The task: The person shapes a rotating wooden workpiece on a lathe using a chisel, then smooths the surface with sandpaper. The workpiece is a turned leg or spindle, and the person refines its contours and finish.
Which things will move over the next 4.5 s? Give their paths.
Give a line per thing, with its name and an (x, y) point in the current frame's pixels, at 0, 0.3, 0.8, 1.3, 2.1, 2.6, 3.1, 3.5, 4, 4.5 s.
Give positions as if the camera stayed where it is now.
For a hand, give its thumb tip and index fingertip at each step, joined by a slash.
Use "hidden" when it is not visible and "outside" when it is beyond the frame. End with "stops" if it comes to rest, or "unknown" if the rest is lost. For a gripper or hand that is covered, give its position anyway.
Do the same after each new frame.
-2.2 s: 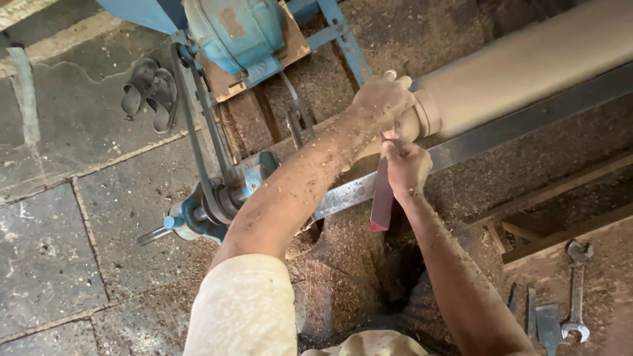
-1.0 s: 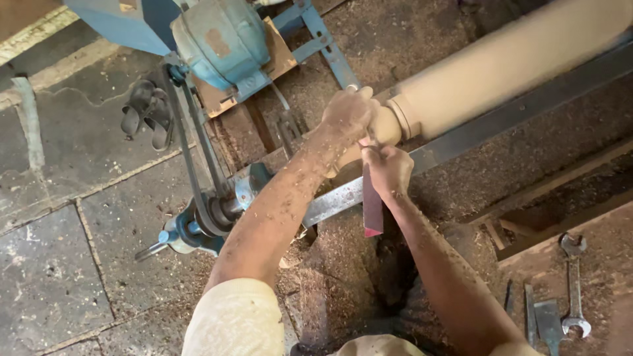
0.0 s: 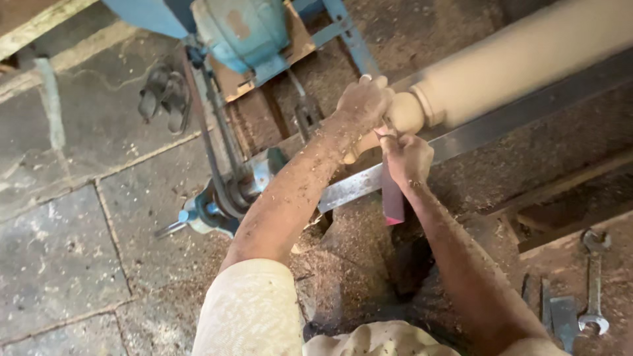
dark red sandpaper strip: (391, 188) (390, 196) (387, 190) (390, 179) (414, 111) (398, 127) (386, 133) (376, 137) (371, 145) (401, 192)
left hand: (381, 124)/(385, 105) (362, 141)/(359, 122) (374, 118)/(374, 111) (397, 114)/(401, 98) (409, 100)/(401, 100) (397, 106)/(397, 88) (389, 111)/(385, 89) (377, 119)/(370, 102) (370, 134)/(358, 119) (380, 130)/(380, 109)
right hand: (384, 138)/(391, 151) (366, 145)/(380, 155) (375, 139)/(385, 157) (392, 135)/(400, 149) (408, 139)/(415, 114) (398, 152)/(402, 125) (390, 160)/(390, 135) (384, 163)/(381, 138) (381, 169)/(379, 144) (382, 140)/(391, 146)

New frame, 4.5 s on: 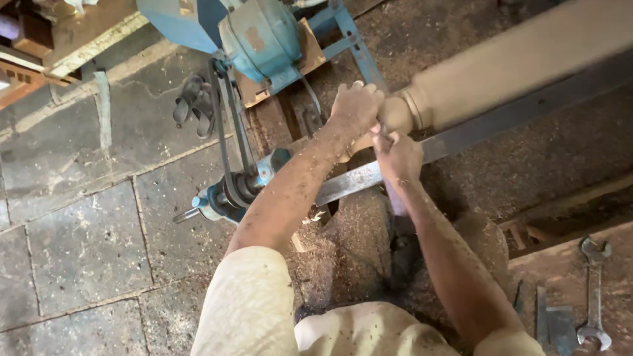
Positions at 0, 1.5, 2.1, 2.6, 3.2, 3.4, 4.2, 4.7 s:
dark red sandpaper strip: (392, 188) (374, 186) (387, 189) (388, 188) (390, 188) (390, 186) (384, 181) (386, 173)
left hand: (375, 127)/(376, 107) (369, 118)/(365, 115) (361, 136)/(360, 123) (369, 132)/(363, 117) (370, 136)/(363, 116) (367, 132)/(364, 115) (376, 129)/(381, 108) (392, 120)/(403, 94)
right hand: (376, 137)/(386, 144) (363, 141)/(375, 146) (362, 141)/(368, 139) (366, 142)/(376, 143) (369, 141)/(379, 142) (367, 142)/(378, 144) (376, 134)/(388, 142) (394, 132)/(402, 143)

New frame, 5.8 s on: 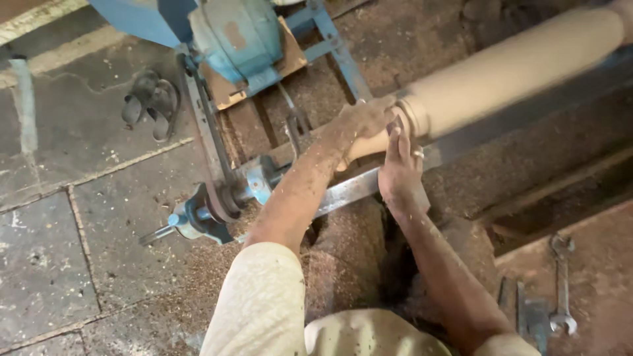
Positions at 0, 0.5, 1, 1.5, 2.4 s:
dark red sandpaper strip: (398, 123) (362, 135) (356, 137) (349, 150) (379, 198)
left hand: (393, 115)/(391, 104) (350, 123)/(353, 113) (349, 121)/(347, 116) (357, 134)/(345, 138) (352, 130)/(353, 120)
right hand: (389, 159)/(397, 129) (362, 143)/(363, 138) (353, 145)/(360, 147) (344, 170)/(346, 146) (345, 167)/(347, 152)

